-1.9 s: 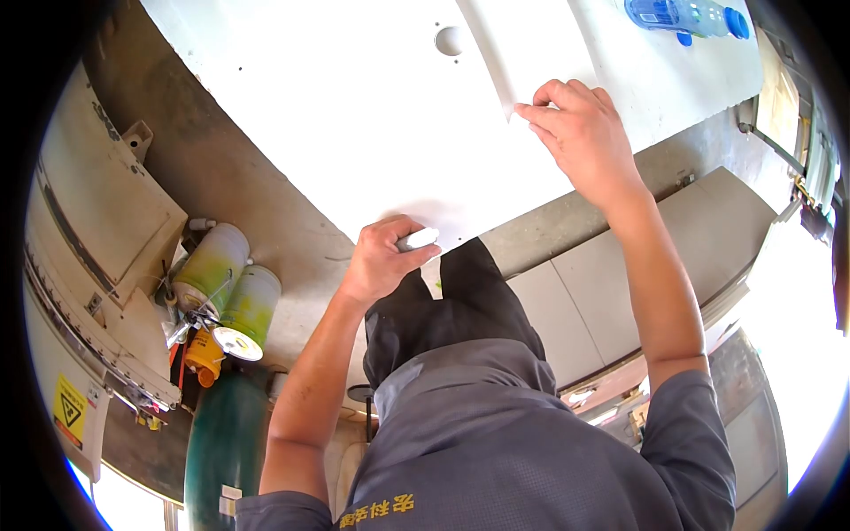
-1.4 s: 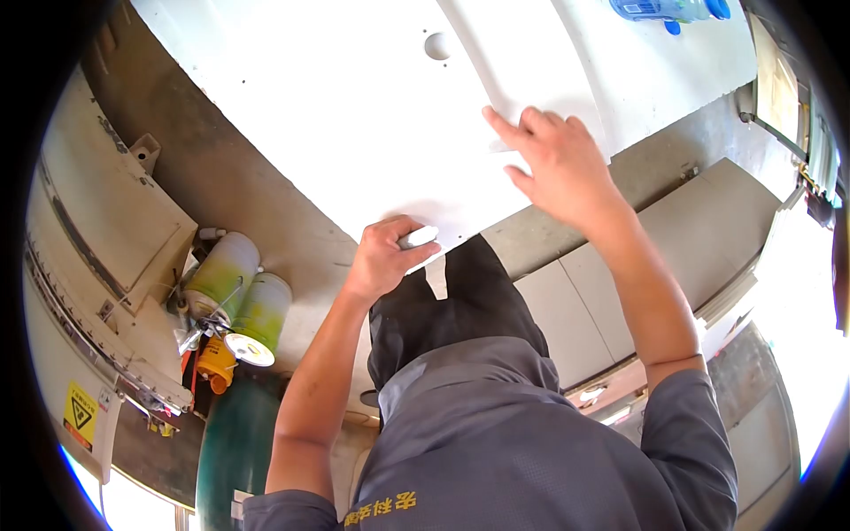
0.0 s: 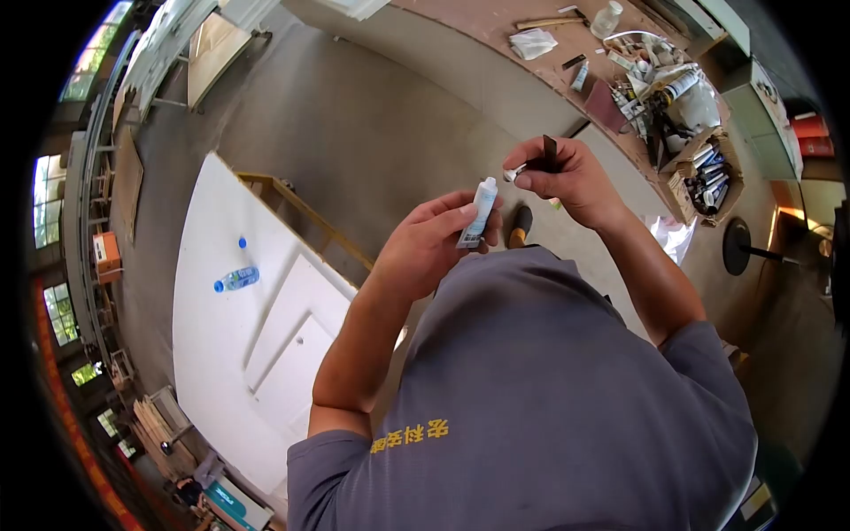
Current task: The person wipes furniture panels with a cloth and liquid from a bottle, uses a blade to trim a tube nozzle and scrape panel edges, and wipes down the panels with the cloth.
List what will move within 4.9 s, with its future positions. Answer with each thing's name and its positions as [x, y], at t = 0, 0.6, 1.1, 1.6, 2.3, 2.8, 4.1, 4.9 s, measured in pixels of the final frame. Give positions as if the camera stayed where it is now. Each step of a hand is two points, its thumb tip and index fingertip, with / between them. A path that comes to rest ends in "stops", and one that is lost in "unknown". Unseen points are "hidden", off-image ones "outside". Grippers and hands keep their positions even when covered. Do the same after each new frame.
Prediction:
white and blue glue tube: [478, 214] [609, 127] [634, 76] [641, 82] hidden hidden [598, 53] [598, 53]
grey-white filler tube: hidden hidden hidden hidden hidden hidden [655, 39] [620, 41]
flat metal blade: [550, 151] [670, 121] [666, 87] [661, 103] [675, 185] [670, 172] hidden [653, 54]
left hand: [471, 203]/[498, 203] [631, 104]/[637, 126] [637, 66]/[637, 82] [635, 63]/[643, 64] [664, 81]/[665, 84] [631, 78]/[639, 77] [659, 46]/[663, 45] [634, 41]/[627, 51]
right hand: [516, 183]/[507, 169] [652, 124]/[652, 110] [664, 89]/[665, 81] [656, 94]/[639, 101] [670, 173]/[656, 173] [668, 163]/[654, 166] [668, 56]/[653, 60] [652, 63]/[650, 44]

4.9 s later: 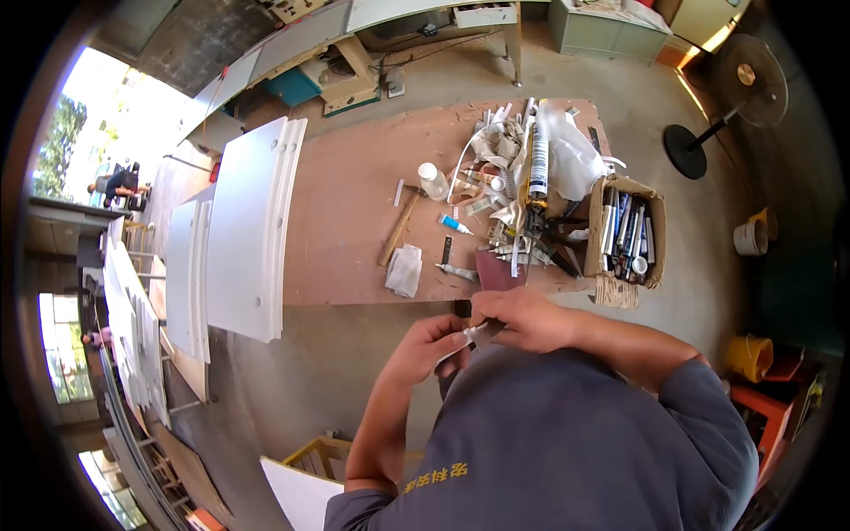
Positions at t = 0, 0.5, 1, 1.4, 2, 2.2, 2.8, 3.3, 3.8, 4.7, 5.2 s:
grey-white filler tube: [456, 346] [408, 461] outside outside outside outside outside outside [434, 526] [429, 520] [428, 520]
flat metal blade: [489, 329] [457, 461] outside outside outside outside outside outside outside stops
left hand: [465, 332]/[468, 339] [401, 465]/[406, 442] outside outside outside outside outside outside [440, 529]/[428, 522] [436, 523]/[423, 515] [435, 523]/[422, 516]
right hand: [494, 338]/[479, 324] [451, 464]/[435, 466] outside outside outside outside outside outside outside stops

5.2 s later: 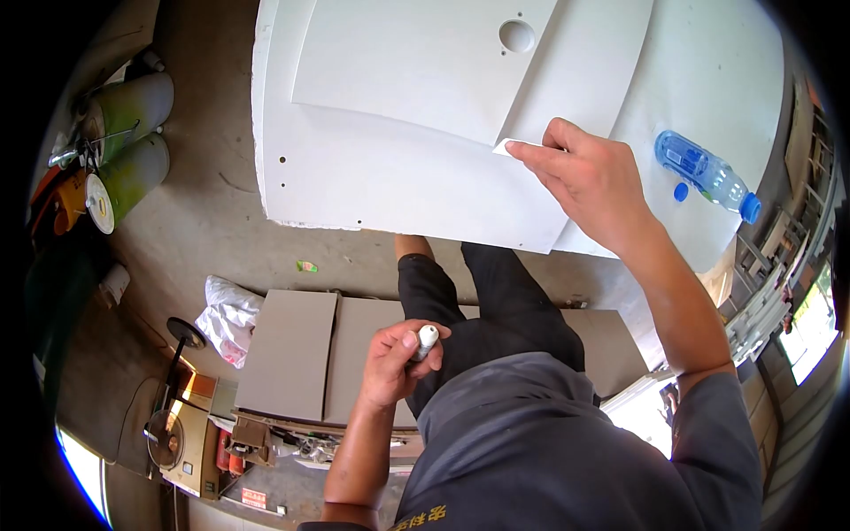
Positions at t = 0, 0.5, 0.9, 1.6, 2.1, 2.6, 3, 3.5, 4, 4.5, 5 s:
grey-white filler tube: [425, 341] [427, 350] [426, 357] [424, 371] [433, 385] hidden hidden [783, 381] [804, 414] hidden hidden
flat metal blade: [515, 147] [500, 139] [503, 148] [529, 135] [529, 151] [563, 320] [588, 291] [625, 243] [632, 228] stops
right hand: [538, 165]/[517, 149] [527, 157]/[512, 143] [530, 167]/[516, 151] [533, 148]/[525, 132] [525, 162]/[516, 151] [574, 312]/[561, 313] [598, 299]/[585, 295] [638, 249]/[639, 241] [687, 279]/[677, 269] [696, 322]/[703, 306] [701, 309]/[708, 295]

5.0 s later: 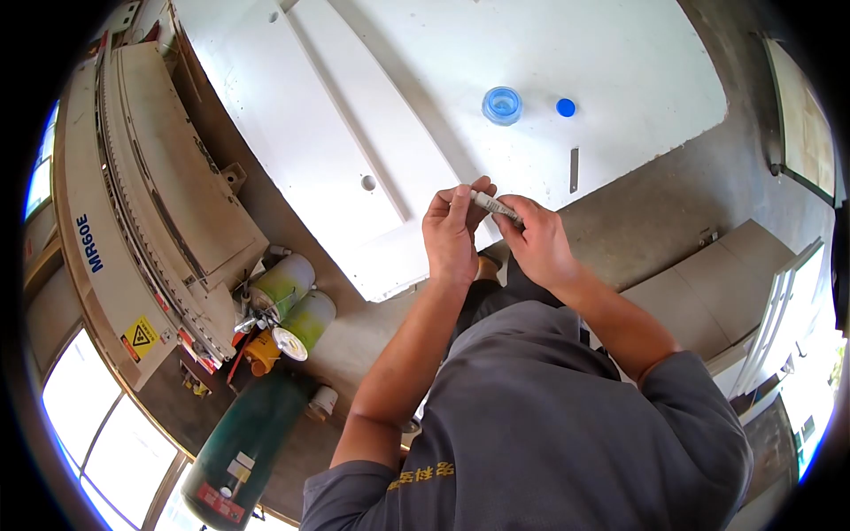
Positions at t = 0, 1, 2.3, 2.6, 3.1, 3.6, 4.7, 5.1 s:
grey-white filler tube: [494, 206] [512, 185] hidden hidden [507, 166] stops
white wiping cloth: hidden hidden [545, 444] [416, 454] [318, 362] [465, 101] [272, 241] [297, 308]
blue-label plastic bottle: [502, 106] [502, 106] [502, 106] [502, 106] [502, 106] [475, 106] [292, 238] [294, 280]
left hand: [460, 188]/[469, 193] [427, 258]/[431, 244] [546, 444]/[550, 442] [419, 459]/[414, 452] [307, 382]/[305, 375] [303, 326]/[306, 318] [226, 130]/[230, 119] [236, 80]/[246, 69]
right hand: [499, 216]/[503, 200] [514, 187]/[513, 186] [414, 375]/[416, 367] [393, 449]/[387, 437] [317, 361]/[312, 355] [474, 121]/[486, 86] [270, 227]/[276, 237] [297, 289]/[294, 295]

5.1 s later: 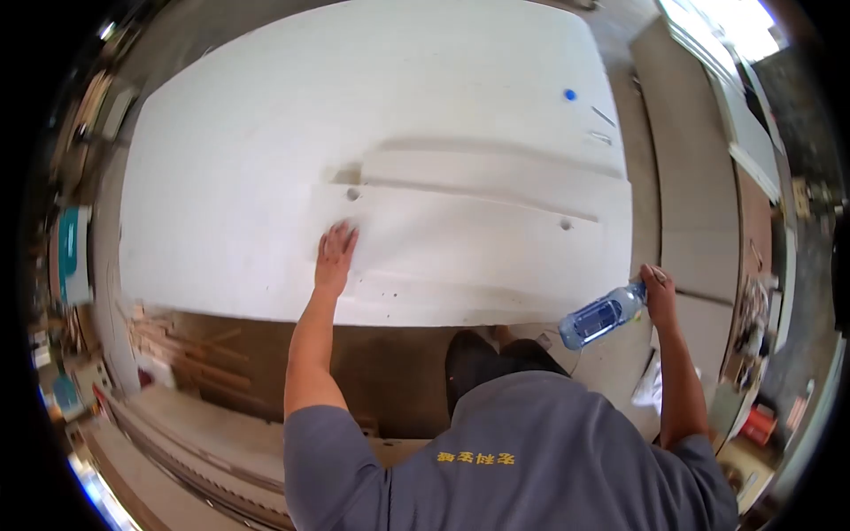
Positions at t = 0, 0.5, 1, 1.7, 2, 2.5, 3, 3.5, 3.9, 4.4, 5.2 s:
white wiping cloth: [656, 276] [654, 309] [622, 272] [457, 248] [333, 241] [453, 182] [372, 229] [367, 193] [454, 179] [371, 181] [316, 200]
blue-label plastic bottle: [602, 316] [602, 325] [581, 286] [440, 255] [342, 259] [271, 236] [270, 239] [279, 239] [276, 231] [356, 214] [294, 220]
white door panel with orange-printed film: [458, 242] [471, 221] [499, 229] stops
left hand: [342, 254]/[353, 229] [358, 194]/[361, 180] [555, 305]/[564, 267] [458, 265]/[446, 227] [361, 269]/[345, 239] [286, 237]/[271, 231] [286, 239]/[275, 232] [307, 290]/[287, 278] [288, 231]/[271, 220] [343, 231]/[336, 191] [348, 221]/[333, 195]
right hand: [643, 265]/[639, 283] [644, 297]/[639, 314] [613, 258]/[601, 273] [456, 235]/[455, 228] [328, 245]/[319, 236] [442, 184]/[454, 161] [355, 262]/[363, 226] [349, 213]/[358, 180] [455, 174]/[450, 176] [386, 168]/[366, 164] [317, 203]/[315, 171]

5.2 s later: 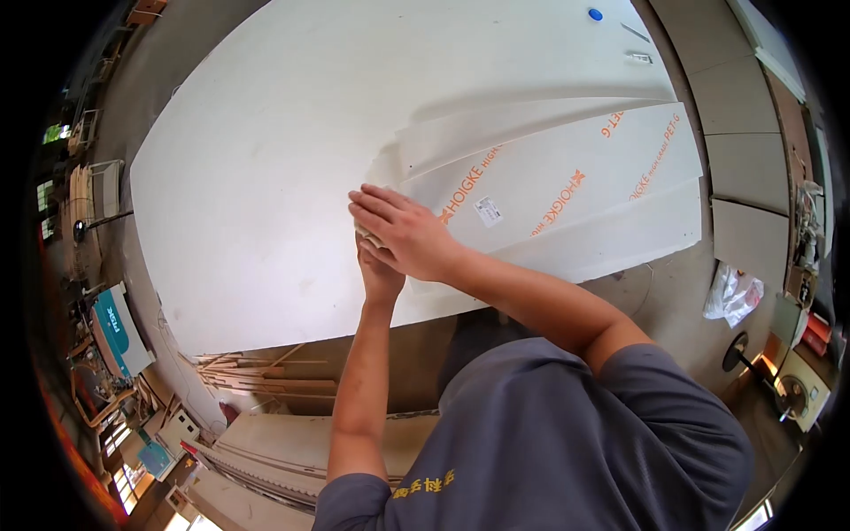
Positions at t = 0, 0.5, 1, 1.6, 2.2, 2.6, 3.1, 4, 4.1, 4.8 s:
white wiping cloth: [371, 235] [570, 129] [634, 145] [569, 122] [656, 105] [679, 107] [696, 160] [664, 183] [617, 194] [624, 180]
blue-label plastic bottle: [343, 246] [313, 253] stops
left hand: [412, 236]/[383, 211] [327, 254]/[302, 250] [369, 317]/[344, 305] [536, 202]/[537, 217] [520, 209]/[524, 223] [518, 209]/[522, 224] [518, 210]/[521, 224] [518, 207]/[518, 221] [519, 206]/[519, 221] [386, 247]/[409, 261]
right hand: [373, 236]/[355, 201] [571, 132]/[575, 118] [608, 137]/[638, 129] [549, 133]/[570, 106] [621, 111]/[642, 95] [647, 97]/[673, 92] [674, 149]/[698, 152] [638, 180]/[662, 175] [594, 212]/[613, 185] [592, 191]/[623, 173]

